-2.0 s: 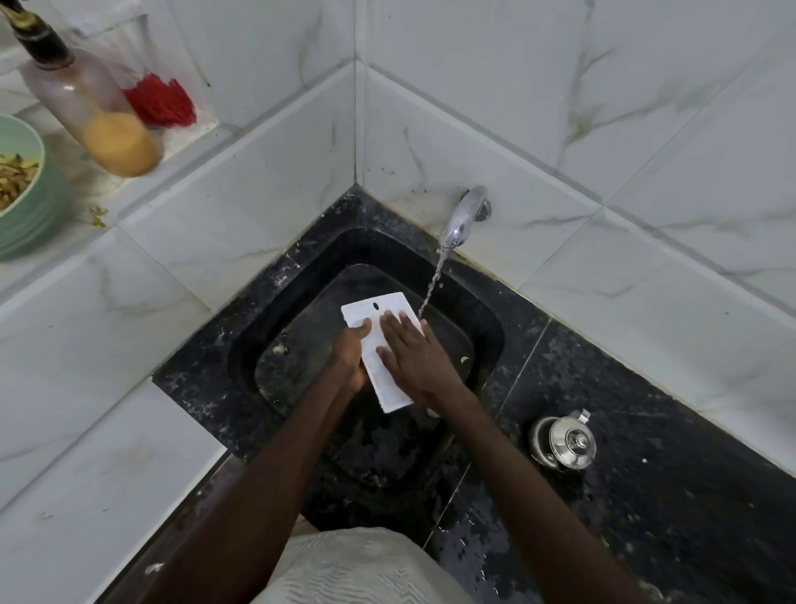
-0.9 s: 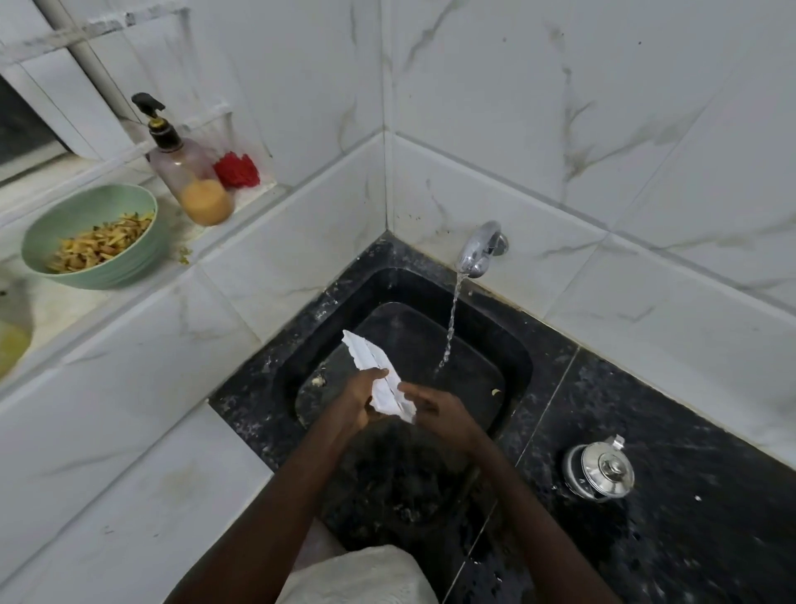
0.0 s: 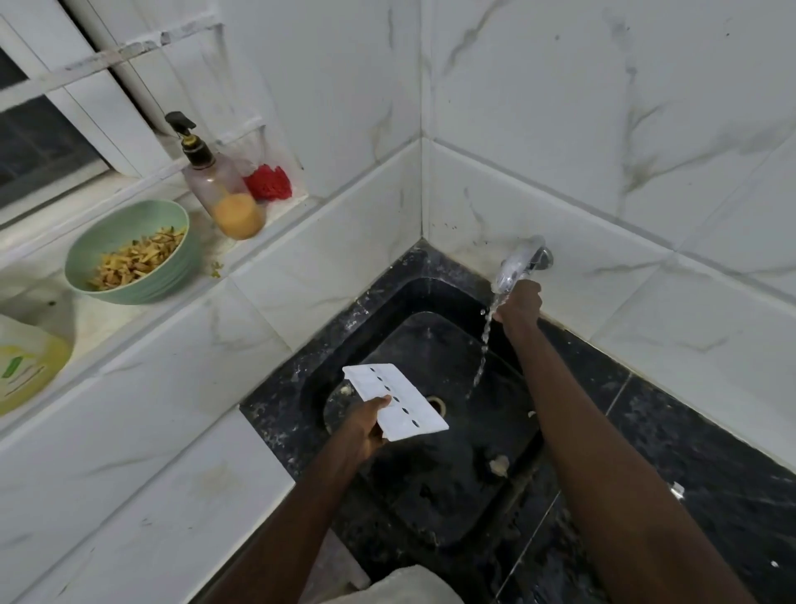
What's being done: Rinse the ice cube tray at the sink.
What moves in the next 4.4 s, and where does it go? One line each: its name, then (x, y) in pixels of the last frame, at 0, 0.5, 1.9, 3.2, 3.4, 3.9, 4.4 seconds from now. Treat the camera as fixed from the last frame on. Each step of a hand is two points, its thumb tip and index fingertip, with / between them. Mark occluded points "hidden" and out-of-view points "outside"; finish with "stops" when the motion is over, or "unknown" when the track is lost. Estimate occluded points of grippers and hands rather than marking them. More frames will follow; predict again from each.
white ice cube tray: (396, 401) (402, 407) (444, 383) (457, 372) (456, 363) stops
left hand: (395, 403)/(394, 400) (400, 408)/(399, 404) (406, 369)/(414, 369) (435, 353)/(428, 357) (433, 346)/(428, 348) (431, 352)/(430, 352) (436, 347)/(432, 346)
right hand: (506, 283)/(523, 291) (506, 290)/(522, 292) (472, 380)/(459, 363) (461, 335)/(462, 321) (468, 331)/(465, 320) (478, 344)/(470, 335) (476, 344)/(475, 331)

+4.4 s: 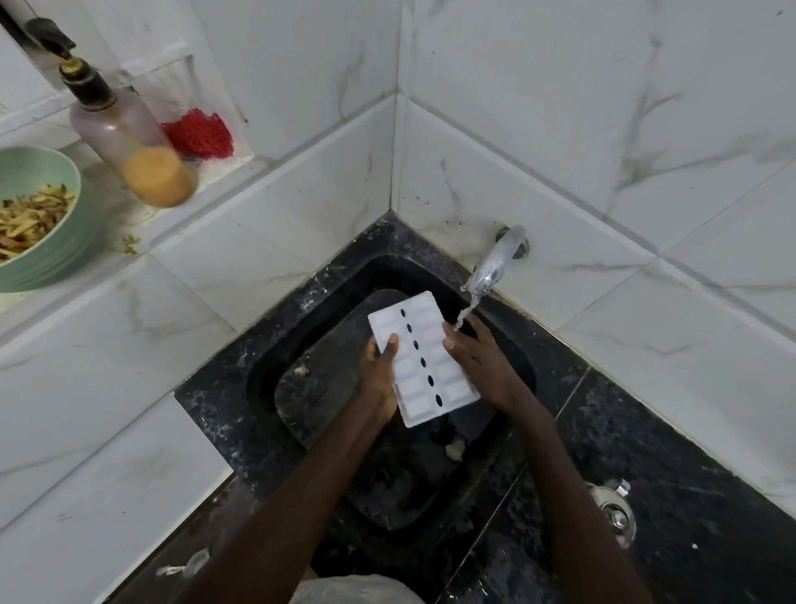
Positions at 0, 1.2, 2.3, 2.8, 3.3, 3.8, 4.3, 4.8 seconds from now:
white ice cube tray: (423, 359) (435, 374) (422, 371) (418, 368) (404, 359) (399, 355) (400, 349) (403, 348)
left hand: (401, 339)/(397, 336) (414, 349)/(407, 343) (408, 344)/(402, 333) (401, 344)/(400, 333) (386, 342)/(386, 337) (374, 346)/(366, 347) (380, 346)/(371, 349) (388, 344)/(378, 346)
right hand: (445, 342)/(444, 325) (439, 340)/(454, 309) (429, 355)/(422, 321) (417, 361)/(419, 333) (409, 378)/(409, 358) (441, 405)/(436, 382) (443, 385)/(451, 356) (444, 372)/(457, 339)

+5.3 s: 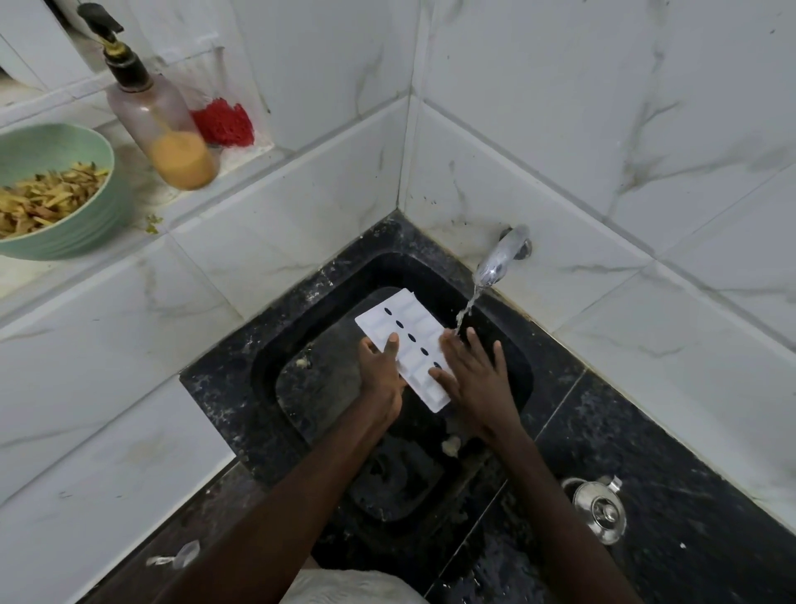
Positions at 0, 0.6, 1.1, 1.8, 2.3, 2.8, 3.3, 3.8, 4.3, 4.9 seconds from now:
white ice cube tray: (410, 346) (411, 344) (430, 358) (390, 338) (412, 344) (406, 400) (416, 384) (419, 373) (418, 364) (395, 348)
left hand: (397, 337)/(388, 340) (398, 330)/(392, 328) (412, 335)/(411, 325) (386, 338)/(379, 330) (386, 341)/(390, 325) (410, 365)/(418, 366) (402, 348)/(413, 355) (401, 341)/(411, 345) (393, 337)/(404, 343) (365, 328)/(376, 332)
right hand: (437, 367)/(447, 332) (427, 362)/(438, 324) (428, 338)/(444, 302) (425, 358)/(430, 345) (453, 360)/(456, 349) (438, 358)/(434, 346) (446, 355)/(444, 347) (439, 347)/(444, 334) (440, 342)/(439, 336) (443, 347)/(432, 342)

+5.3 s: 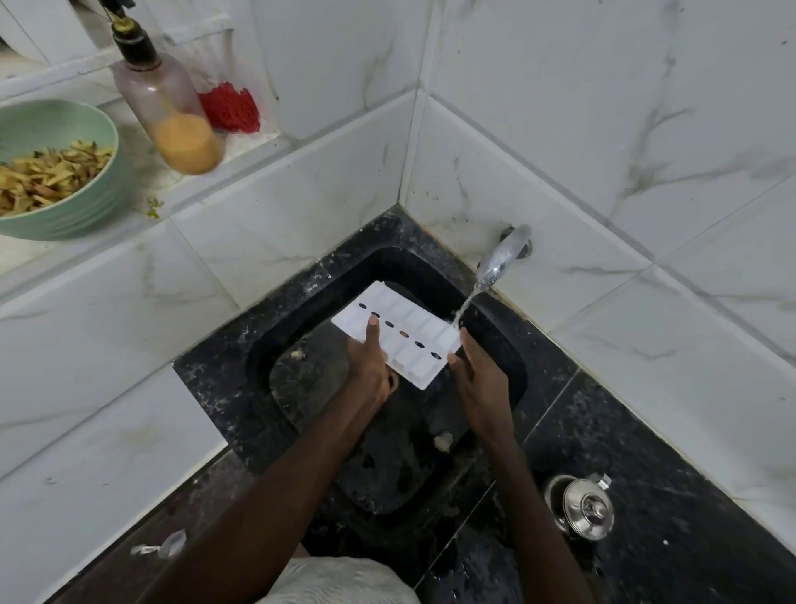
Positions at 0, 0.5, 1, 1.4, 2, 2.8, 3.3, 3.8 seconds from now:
white ice cube tray: (398, 333) (398, 330) (401, 339) (399, 337) (419, 365) (406, 348) (426, 352) (405, 346)
left hand: (376, 320)/(374, 322) (389, 318)/(376, 315) (393, 325)/(388, 318) (393, 322)/(387, 316) (409, 338)/(415, 336) (394, 325)/(398, 324) (410, 327)/(416, 322) (392, 325)/(398, 324)
right hand: (454, 353)/(463, 330) (432, 358)/(448, 326) (432, 362)/(440, 327) (430, 368)/(433, 333) (435, 372)/(439, 338) (435, 377)/(438, 345) (431, 323)/(436, 296) (430, 368)/(427, 339)

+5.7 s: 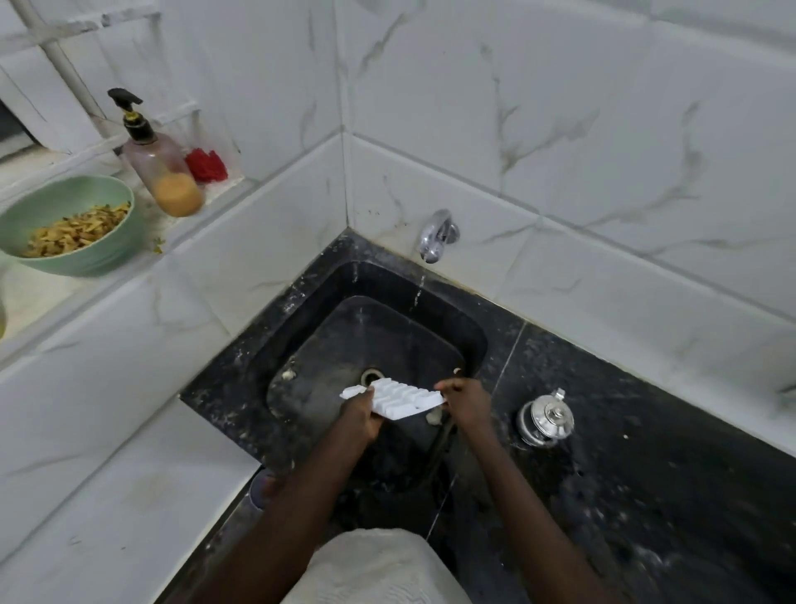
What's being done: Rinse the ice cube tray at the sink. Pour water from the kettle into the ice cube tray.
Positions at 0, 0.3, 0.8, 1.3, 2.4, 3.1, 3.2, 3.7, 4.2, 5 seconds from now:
white ice cube tray: (397, 399) (417, 423) (493, 477) (511, 509) stops
small steel kettle: (546, 420) (546, 420) (546, 420) (546, 420) (546, 422) (578, 459) (581, 466) (592, 483) stops
right hand: (453, 397)/(438, 394) (470, 424)/(458, 420) (569, 471)/(553, 473) (564, 550)/(563, 537) (552, 404)/(559, 410) (599, 444)/(599, 446) (604, 452)/(606, 461) (607, 470)/(609, 476) (609, 469)/(611, 468) (608, 472)/(613, 466)

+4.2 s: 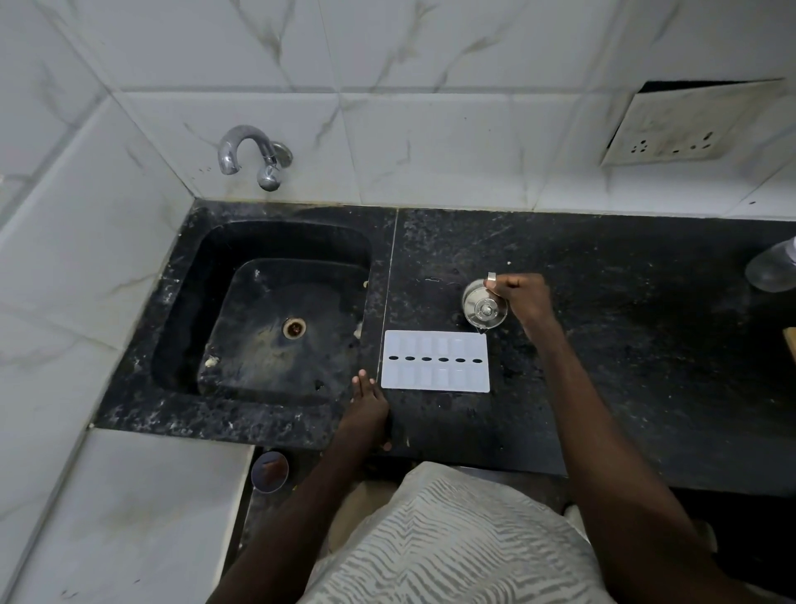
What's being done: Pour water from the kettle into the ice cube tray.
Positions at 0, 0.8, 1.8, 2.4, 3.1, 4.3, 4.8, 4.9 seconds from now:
small steel kettle: (484, 304) (485, 304) (484, 305) (469, 302) (465, 302) (447, 302) stops
right hand: (487, 288)/(489, 287) (487, 292)/(491, 285) (486, 294)/(491, 284) (475, 289)/(479, 285) (467, 294)/(472, 285) (449, 294)/(454, 285) stops

